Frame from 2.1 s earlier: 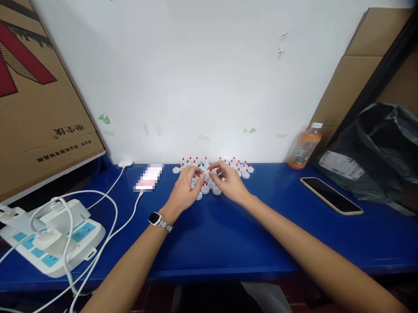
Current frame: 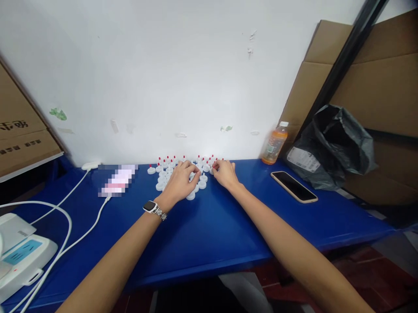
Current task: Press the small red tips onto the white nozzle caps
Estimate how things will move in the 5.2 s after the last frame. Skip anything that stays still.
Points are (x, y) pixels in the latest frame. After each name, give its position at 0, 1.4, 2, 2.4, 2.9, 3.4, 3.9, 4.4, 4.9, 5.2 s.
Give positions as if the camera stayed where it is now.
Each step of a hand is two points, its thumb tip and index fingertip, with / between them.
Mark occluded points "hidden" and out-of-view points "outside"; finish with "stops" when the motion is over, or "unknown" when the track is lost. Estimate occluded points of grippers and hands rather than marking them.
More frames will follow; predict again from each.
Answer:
white nozzle cap: (214, 170) (208, 172) (202, 192) (202, 192) (202, 192) (202, 192) (202, 192) (202, 192) hidden hidden
white nozzle cap: hidden hidden hidden (217, 169) (199, 172) (198, 174) (202, 178) (212, 186) (215, 187) hidden
white nozzle cap: hidden hidden hidden hidden hidden hidden hidden hidden (223, 172) (215, 174)
left hand: (200, 173)/(199, 176) (172, 166)/(169, 178) (187, 179)/(187, 181) (208, 175)/(205, 179) (194, 170)/(194, 174) (167, 157)/(170, 173) (186, 174)/(187, 177) (202, 181)/(202, 185) (217, 176)/(216, 179) (209, 174)/(206, 175)
right hand: (214, 168)/(212, 168) (204, 171)/(203, 169) (204, 189)/(202, 188) (214, 172)/(217, 167) (198, 175)/(199, 169) (197, 178)/(200, 174) (199, 178)/(200, 176) (212, 185)/(211, 185) (220, 171)/(220, 171) (211, 174)/(207, 172)

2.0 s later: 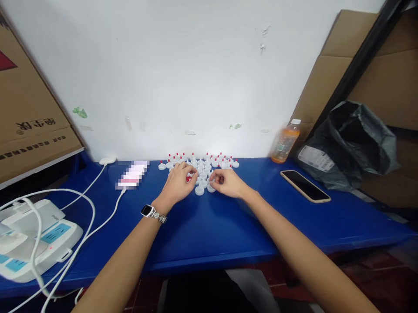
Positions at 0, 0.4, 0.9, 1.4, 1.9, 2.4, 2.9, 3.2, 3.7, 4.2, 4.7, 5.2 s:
white nozzle cap: hidden (226, 166) (209, 168) (209, 170) (212, 173) (221, 183) (225, 183) hidden hidden hidden hidden hidden
white nozzle cap: hidden hidden hidden hidden hidden hidden (232, 169) (225, 170) (194, 171) (211, 171) (223, 183) (223, 183)
left hand: (198, 174)/(197, 176) (217, 172)/(214, 176) (205, 166)/(204, 170) (179, 153)/(181, 168) (196, 170)/(197, 173) (212, 177)/(211, 181) (226, 172)/(225, 176) (219, 170)/(216, 172) (185, 163)/(184, 175) (189, 175)/(190, 173) (210, 171)/(209, 176) (209, 170)/(208, 175)
right hand: (214, 184)/(211, 184) (223, 169)/(225, 165) (208, 171)/(209, 165) (207, 174)/(210, 170) (209, 174)/(209, 172) (221, 182)/(220, 181) (229, 168)/(229, 168) (220, 171)/(217, 169) (196, 173)/(192, 168) (209, 168)/(208, 168) (218, 172)/(218, 173) (216, 163)/(216, 163)

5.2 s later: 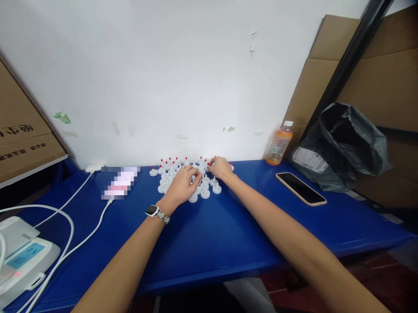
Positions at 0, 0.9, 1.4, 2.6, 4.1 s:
white nozzle cap: (210, 169) (198, 175) (201, 178) hidden hidden
white nozzle cap: hidden hidden hidden (218, 166) (199, 178)
left hand: (201, 176)/(200, 181) (190, 165)/(190, 178) (179, 178)/(181, 177) (207, 175)/(207, 179) (178, 176)/(181, 177)
right hand: (210, 168)/(210, 167) (199, 176)/(196, 172) (199, 178)/(198, 175) (217, 165)/(218, 164) (197, 177)/(196, 176)

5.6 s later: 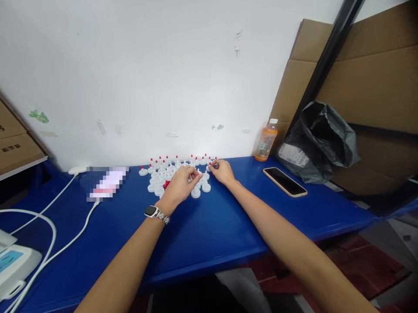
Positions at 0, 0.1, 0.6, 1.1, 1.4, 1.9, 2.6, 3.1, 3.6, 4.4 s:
white nozzle cap: (212, 168) (211, 168) (194, 175) (184, 175) (194, 175) (199, 174) hidden hidden hidden hidden
small red tip: (210, 164) (208, 165) (187, 170) hidden hidden hidden hidden hidden hidden hidden
left hand: (203, 174)/(197, 181) (203, 175)/(197, 181) (191, 173)/(188, 177) (179, 168)/(182, 180) (165, 164)/(166, 177) (173, 175)/(176, 175) (197, 175)/(197, 179) (194, 172)/(194, 176) (199, 170)/(200, 174) (194, 171)/(194, 176)
right hand: (210, 167)/(211, 166) (208, 167)/(211, 166) (191, 177)/(186, 174) (182, 178)/(176, 174) (192, 175)/(190, 172) (195, 169)/(195, 170) (206, 165)/(204, 167) (206, 164)/(208, 167) (202, 168)/(204, 167) (197, 169)/(197, 170)

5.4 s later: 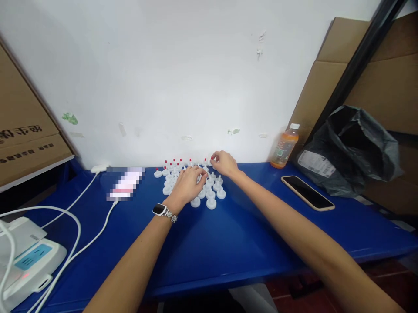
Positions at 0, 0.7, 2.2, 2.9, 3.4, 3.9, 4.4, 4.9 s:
white nozzle cap: (214, 162) (204, 184) (218, 198) (223, 192) (223, 192) hidden hidden hidden
white nozzle cap: hidden hidden hidden (220, 166) (215, 166) (210, 173) (208, 180) (204, 181)
left hand: (206, 175)/(207, 178) (201, 179)/(201, 186) (207, 201)/(204, 203) (212, 179)/(209, 184) (207, 179)/(204, 185) (208, 178)/(205, 179) (203, 175)/(202, 185) (200, 171)/(198, 187)
right hand: (212, 161)/(211, 161) (201, 185)/(197, 178) (220, 195)/(217, 197) (219, 166)/(219, 164) (213, 167)/(214, 166) (210, 177)/(209, 173) (206, 181)/(205, 177) (203, 182)/(201, 178)

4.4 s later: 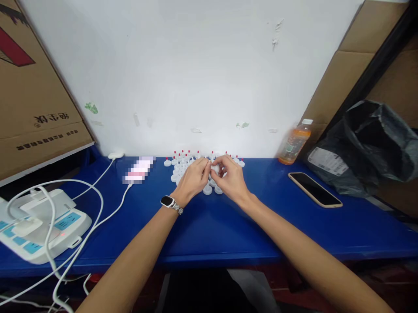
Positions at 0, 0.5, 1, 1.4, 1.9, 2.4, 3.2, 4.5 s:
white nozzle cap: (215, 169) (212, 170) (216, 170) (218, 168) (224, 173) (222, 185) hidden hidden
white nozzle cap: hidden hidden hidden hidden hidden hidden (242, 163) (220, 171)
left hand: (210, 163)/(209, 173) (207, 160)/(205, 175) (213, 170)/(209, 177) (194, 159)/(193, 166) (212, 175)/(213, 174) (212, 186)/(211, 187) (236, 171)/(234, 175) (192, 165)/(193, 166)
right hand: (213, 170)/(212, 166) (210, 170)/(208, 167) (212, 172)/(214, 161) (218, 167)/(217, 166) (224, 170)/(223, 172) (224, 182)/(220, 184) (241, 163)/(242, 161) (218, 170)/(218, 169)

